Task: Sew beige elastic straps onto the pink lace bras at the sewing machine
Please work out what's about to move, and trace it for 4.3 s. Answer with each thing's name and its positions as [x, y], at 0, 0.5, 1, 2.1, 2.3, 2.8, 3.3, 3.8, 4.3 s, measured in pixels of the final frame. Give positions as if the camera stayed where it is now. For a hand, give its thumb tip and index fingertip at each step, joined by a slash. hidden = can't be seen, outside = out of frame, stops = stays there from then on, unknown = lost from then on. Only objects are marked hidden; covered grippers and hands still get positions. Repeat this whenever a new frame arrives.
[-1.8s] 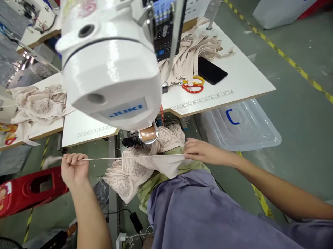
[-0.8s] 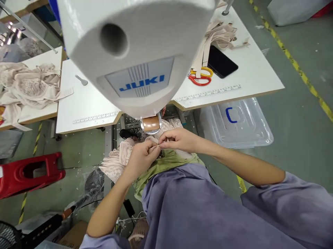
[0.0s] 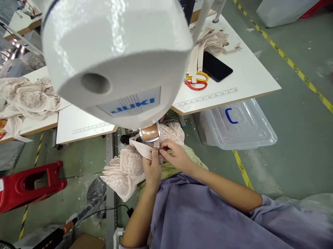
pink lace bra: [145, 151] [147, 153] [147, 152] [149, 152] [151, 151] [156, 150] [156, 149] [161, 158] [136, 141]
beige elastic strap: [157, 145] [164, 151] [158, 150] [164, 152] [170, 150] [173, 149] [174, 146] [169, 141] [157, 129]
left hand: [156, 148]/[159, 148] [159, 156]/[160, 157] [158, 152]/[157, 148] [159, 154]/[159, 155] [161, 155]/[161, 155] [167, 154]/[166, 160] [168, 149]/[164, 149] [128, 176]/[139, 143] [153, 155]/[152, 139]
right hand: [162, 149]/[163, 148] [174, 149]/[172, 150] [163, 152]/[160, 152] [169, 151]/[166, 154] [172, 152]/[171, 146] [170, 153]/[168, 151] [168, 152]/[168, 152] [168, 149]/[161, 150] [155, 132]/[160, 133]

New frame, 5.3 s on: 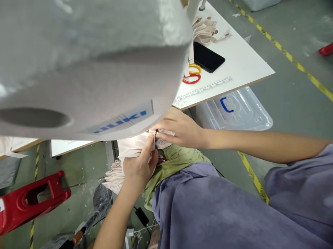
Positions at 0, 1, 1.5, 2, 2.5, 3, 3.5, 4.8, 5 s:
pink lace bra: [135, 147] [131, 148] [134, 150] [136, 150] [134, 149] [150, 150] [155, 151] [160, 153] [152, 157]
beige elastic strap: [162, 132] hidden hidden hidden hidden hidden [139, 151] [158, 148] [147, 150]
red and yellow scissors: [190, 74] [190, 74] [190, 74] [190, 74] [190, 74] [190, 74] [190, 74] [188, 72] [194, 86]
left hand: [152, 150]/[151, 135] [153, 146]/[147, 133] [155, 143]/[146, 130] [158, 145]/[150, 129] [156, 146]/[147, 130] [175, 156]/[155, 143] [169, 156]/[170, 163] [161, 149]/[160, 154] [153, 153]/[155, 152]

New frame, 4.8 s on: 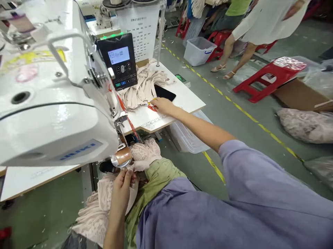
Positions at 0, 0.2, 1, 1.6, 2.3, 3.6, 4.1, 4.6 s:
pink lace bra: [133, 173] [125, 178] [113, 182] [108, 183] [105, 183] [112, 171] stops
beige elastic strap: [130, 168] [121, 172] [120, 177] [114, 177] [116, 178] [128, 154] hidden hidden
red and yellow scissors: [152, 106] [157, 116] [145, 177] [138, 180] [150, 131] [151, 108] stops
left hand: [131, 169]/[134, 174] [125, 174]/[129, 173] [123, 179]/[125, 183] [120, 176]/[123, 184] [116, 177]/[119, 184] [138, 176]/[122, 159] [132, 173]/[118, 157] [130, 173]/[117, 158]
right hand: [156, 106]/[153, 103] [158, 120]/[159, 115] [150, 178]/[145, 172] [146, 182]/[140, 173] [151, 136]/[151, 128] [123, 143]/[122, 144] [117, 139]/[118, 141] unknown

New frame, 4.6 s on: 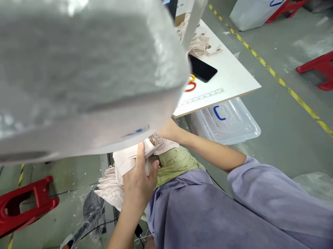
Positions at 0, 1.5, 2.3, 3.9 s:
pink lace bra: [133, 156] [144, 150] [143, 165] [179, 165]
left hand: [154, 161]/[140, 142] [163, 163]/[136, 146] [112, 203]/[115, 216] [182, 165]/[177, 152]

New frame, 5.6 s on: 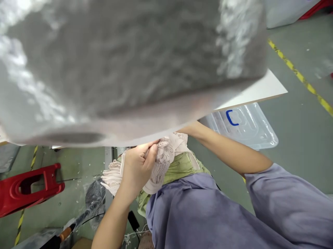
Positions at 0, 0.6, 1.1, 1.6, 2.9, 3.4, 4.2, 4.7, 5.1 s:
pink lace bra: [161, 158] [164, 155] [167, 148] [166, 151] [164, 150] [163, 150] [161, 152] [165, 152] [166, 157]
beige elastic strap: hidden hidden [161, 130] [159, 131] hidden hidden [155, 129] [155, 127] [158, 125]
left hand: [154, 146]/[158, 141] [155, 146]/[159, 142] [154, 148]/[157, 140] [151, 149]/[154, 143] [150, 144]/[153, 137] [149, 143]/[151, 136] [143, 143]/[141, 138] [147, 139]/[144, 137] [150, 137]/[144, 137]
right hand: [152, 120]/[158, 120] [152, 120]/[159, 119] [155, 118]/[157, 117] [154, 117]/[154, 115] [157, 117]/[156, 115] [156, 116]/[156, 114] [154, 115]/[154, 113] [158, 113]/[157, 112] [161, 112]/[160, 110]

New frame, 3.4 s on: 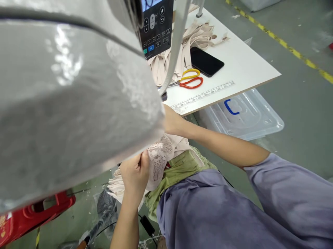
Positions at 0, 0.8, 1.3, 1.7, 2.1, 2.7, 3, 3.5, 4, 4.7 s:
pink lace bra: [159, 156] [158, 159] [162, 158] [163, 162] [225, 176] [171, 161] [171, 162] [158, 166] [145, 178] [148, 173]
beige elastic strap: hidden [149, 135] [149, 134] [151, 131] [174, 115] [221, 119] [181, 140] [166, 172] [170, 193] [160, 186]
left hand: [144, 151]/[146, 143] [138, 152]/[137, 146] [142, 147]/[139, 145] [145, 145]/[140, 144] [204, 175]/[203, 169] [133, 170]/[128, 167] [142, 166]/[144, 162] [163, 176]/[164, 178] [163, 195]/[171, 191] [157, 183]/[159, 185]
right hand: [148, 122]/[147, 121] [145, 122]/[146, 121] [149, 120]/[148, 118] [152, 119]/[150, 117] [175, 124]/[176, 124] [268, 74]/[280, 85] [189, 140]/[192, 138] [168, 176]/[166, 175] [174, 195]/[175, 198] [162, 187]/[163, 192]

